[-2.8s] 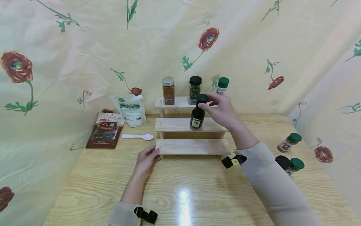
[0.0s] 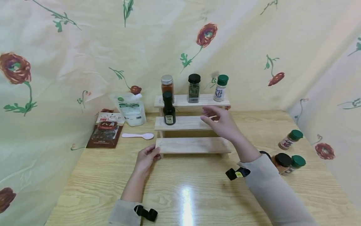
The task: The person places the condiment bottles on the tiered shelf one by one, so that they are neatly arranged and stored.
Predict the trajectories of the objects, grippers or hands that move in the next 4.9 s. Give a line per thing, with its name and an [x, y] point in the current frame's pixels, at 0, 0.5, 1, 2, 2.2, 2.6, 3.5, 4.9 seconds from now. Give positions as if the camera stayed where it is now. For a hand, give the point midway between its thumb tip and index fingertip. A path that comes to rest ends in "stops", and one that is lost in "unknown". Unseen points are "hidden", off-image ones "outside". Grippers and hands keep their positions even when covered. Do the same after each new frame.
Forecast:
small green-capped shaker of red spice: [290, 140] [290, 140] [290, 140] [290, 140] [290, 140] [290, 140] [291, 140] [267, 121]
right hand: [207, 112] [225, 112] [247, 113] [282, 119] [287, 120] [299, 122] [297, 134] [269, 114]

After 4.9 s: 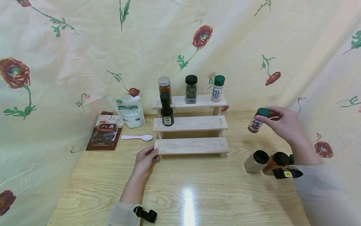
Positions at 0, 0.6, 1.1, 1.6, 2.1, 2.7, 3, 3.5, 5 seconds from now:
small green-capped shaker of red spice: [258, 121] [238, 117] [225, 114] [214, 113] [204, 112] [194, 113] stops
right hand: [266, 113] [244, 111] [230, 108] [218, 107] [208, 106] [197, 106] [197, 109] [199, 111] [250, 126]

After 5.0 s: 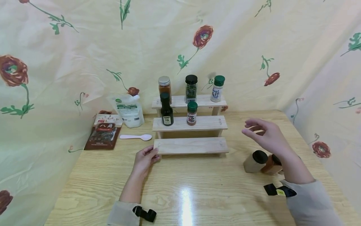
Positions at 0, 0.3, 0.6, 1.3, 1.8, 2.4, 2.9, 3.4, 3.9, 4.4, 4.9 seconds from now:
black-capped jar of beige powder: [255, 162] [255, 162] [255, 162] [258, 162] [257, 162] [252, 155] [251, 137] [247, 124] [239, 117] [228, 114] [222, 114]
right hand: [249, 126] [256, 134] [262, 141] [264, 155] [263, 159] [260, 151] [261, 131] [256, 117] [247, 109] [236, 107] [228, 107]

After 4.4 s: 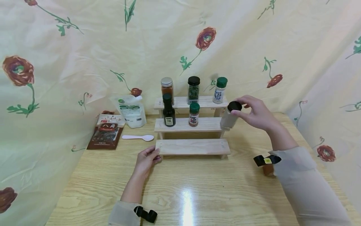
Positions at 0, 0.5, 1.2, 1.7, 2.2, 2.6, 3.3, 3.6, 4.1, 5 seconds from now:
black-capped jar of beige powder: [230, 116] [224, 115] stops
black-capped jar of orange powder: [269, 169] [269, 169] [269, 169] [269, 169] [269, 169] [269, 169] [269, 169] [269, 169] [277, 167] [272, 159]
right hand: [238, 108] [230, 108] [228, 108] [237, 109] [250, 119] [259, 127] [273, 148] [278, 155] [284, 161] [277, 154]

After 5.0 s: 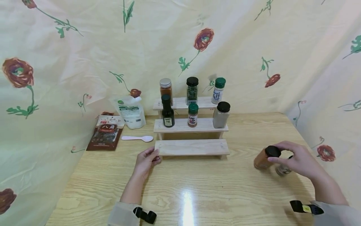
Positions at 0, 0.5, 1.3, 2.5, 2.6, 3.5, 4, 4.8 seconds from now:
black-capped jar of orange powder: [267, 158] [259, 148] [238, 141] [211, 139] [210, 139] [194, 138] [186, 139] [180, 139]
right hand: [275, 154] [267, 145] [246, 137] [218, 135] [216, 135] [198, 135] [190, 135] [184, 134]

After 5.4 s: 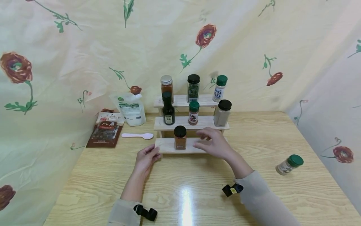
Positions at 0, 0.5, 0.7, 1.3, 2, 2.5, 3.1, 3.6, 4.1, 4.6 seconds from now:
small green-capped shaker of tan spice: [290, 164] [290, 164] [290, 164] [290, 164] [290, 164] [290, 164] [288, 163] [278, 158] [261, 148] [245, 142]
right hand: [200, 140] [214, 143] [221, 143] [246, 143] [282, 143] [300, 147] [292, 158] [286, 155] [268, 145] [252, 140]

